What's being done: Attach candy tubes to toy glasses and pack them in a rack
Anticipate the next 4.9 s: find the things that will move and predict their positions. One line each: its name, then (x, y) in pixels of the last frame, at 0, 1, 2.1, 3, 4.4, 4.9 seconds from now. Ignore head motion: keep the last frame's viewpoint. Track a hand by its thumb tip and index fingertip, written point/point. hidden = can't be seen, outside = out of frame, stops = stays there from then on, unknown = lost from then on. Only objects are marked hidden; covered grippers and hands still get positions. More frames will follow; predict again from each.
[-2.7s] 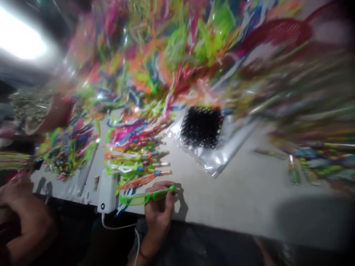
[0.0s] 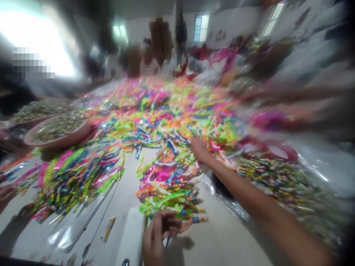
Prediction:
bunch of white-capped candy tubes: hidden (237, 244) (257, 232) (244, 250) (220, 168) hidden
blue toy glasses: hidden (199, 213) (232, 241) (224, 238) hidden hidden
left hand: (163, 207)/(174, 212) (209, 214)/(203, 211) (227, 253)/(233, 237) (220, 249)/(225, 234) (178, 200)/(179, 187) outside/(20, 201)
right hand: (188, 144)/(191, 140) (223, 234)/(216, 227) (238, 233)/(237, 232) (238, 246)/(230, 239) (194, 164)/(194, 158) unknown

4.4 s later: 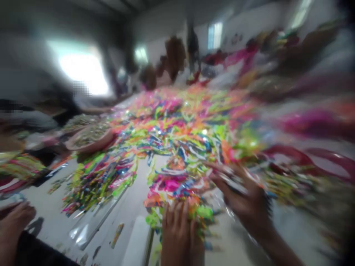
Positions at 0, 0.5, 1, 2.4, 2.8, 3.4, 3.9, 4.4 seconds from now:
bunch of white-capped candy tubes: (236, 182) hidden hidden (203, 180) (211, 183) (231, 206) (235, 212) (221, 214)
blue toy glasses with white arms: hidden hidden hidden hidden hidden (179, 232) (203, 222) (197, 215)
left hand: (187, 214)/(187, 198) (19, 205)/(49, 194) (183, 226)/(185, 212) unknown

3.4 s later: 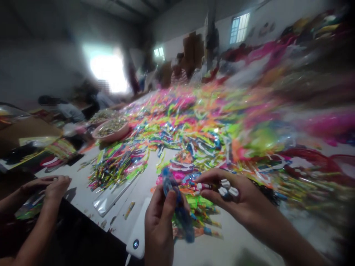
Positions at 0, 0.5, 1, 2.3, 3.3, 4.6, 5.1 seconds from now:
bunch of white-capped candy tubes: (226, 189) (230, 194) (219, 199) (218, 170) (224, 196) (201, 194) (196, 192)
blue toy glasses with white arms: (179, 205) (203, 208) (198, 203) (201, 195) stops
green toy glasses: hidden hidden hidden outside (160, 188) (158, 186) (159, 184)
left hand: (176, 189)/(176, 185) (195, 207)/(201, 196) (193, 204)/(198, 193) outside (178, 192)/(161, 177) (181, 184)/(164, 182) (180, 179)/(169, 182)
right hand: (201, 190)/(198, 183) (207, 198)/(202, 188) (228, 207)/(199, 191) (199, 173)/(202, 170) (203, 194)/(193, 181) (190, 194)/(186, 179) (188, 191)/(181, 178)

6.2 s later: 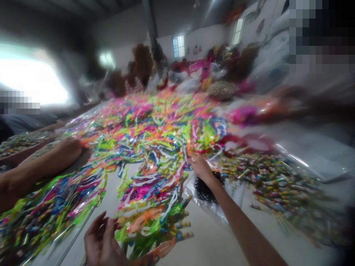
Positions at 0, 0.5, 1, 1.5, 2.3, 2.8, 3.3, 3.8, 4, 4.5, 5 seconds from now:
bunch of white-capped candy tubes: (196, 155) (204, 151) (181, 190) (187, 190) (184, 202) (179, 196) (179, 212) (177, 211) (177, 210) (173, 195) hidden
translucent orange toy glasses: (190, 149) (182, 144) (136, 205) (157, 215) (166, 222) (144, 223) stops
bright green toy glasses: hidden hidden hidden hidden hidden (128, 236) (154, 235) (156, 230) (155, 226) (166, 218) (166, 218)
left hand: (117, 218)/(110, 217) (135, 206)/(136, 198) (131, 202)/(140, 206) (156, 215)/(153, 207) (159, 233)/(164, 211) (135, 224)/(140, 210) (147, 226)/(151, 206) (146, 228)/(150, 208) (147, 224)/(148, 205) (144, 222)/(147, 214) (147, 224)/(150, 214)
right hand: (188, 158)/(187, 155) (190, 149)/(187, 150) (162, 197)/(160, 198) (165, 194)/(160, 192) (175, 203)/(162, 204) (168, 198)/(157, 198) (172, 210)/(139, 204) (165, 213)/(140, 208) (165, 211)/(139, 207) (159, 197)/(158, 191) (155, 209)/(149, 209)

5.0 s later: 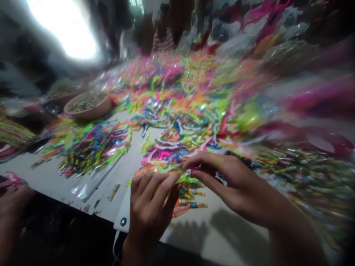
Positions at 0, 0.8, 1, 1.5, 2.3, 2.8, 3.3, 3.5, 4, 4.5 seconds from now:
yellow-green toy glasses: (166, 178) (181, 178) (181, 174) (274, 182) (301, 197) (292, 225) (274, 226) (271, 235) (266, 225) (262, 215)
black plastic lattice rack: (244, 164) (244, 164) (244, 164) (240, 166) (222, 234) (220, 234) (217, 235) (218, 237) (213, 223) (213, 223)
orange toy glasses with white arms: hidden hidden hidden (171, 212) (171, 212) (171, 212) (171, 212) (171, 212) (189, 221) outside
left hand: (175, 182)/(182, 175) (176, 180)/(183, 175) (173, 176)/(182, 172) (239, 191)/(238, 172) (206, 230)/(204, 205) (200, 217)/(198, 201) (201, 214)/(203, 203) (199, 213)/(201, 205) outside outside
right hand: (191, 172)/(183, 171) (192, 177)/(187, 179) (187, 176)/(184, 177) (282, 207)/(284, 202) (249, 213)/(257, 210) (233, 217)/(236, 219) (227, 222)/(227, 222) (227, 220)/(226, 223) (244, 232)/(242, 220) outside

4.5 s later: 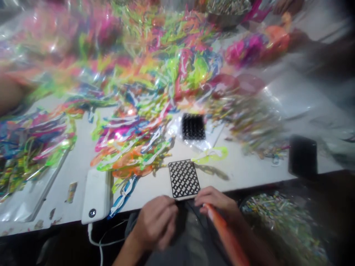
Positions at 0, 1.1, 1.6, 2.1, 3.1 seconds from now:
blue toy glasses with white arms: (155, 140) (155, 140) (155, 140) (170, 143) (155, 166)
bright green toy glasses: (150, 154) (138, 159) (187, 196) (252, 193) (223, 185)
orange toy glasses with white arms: (226, 235) hidden (214, 165) stops
left hand: (170, 211)/(181, 206) (137, 165)/(130, 160) (175, 204)/(184, 199) (174, 163)/(175, 149) (140, 168)/(141, 164)

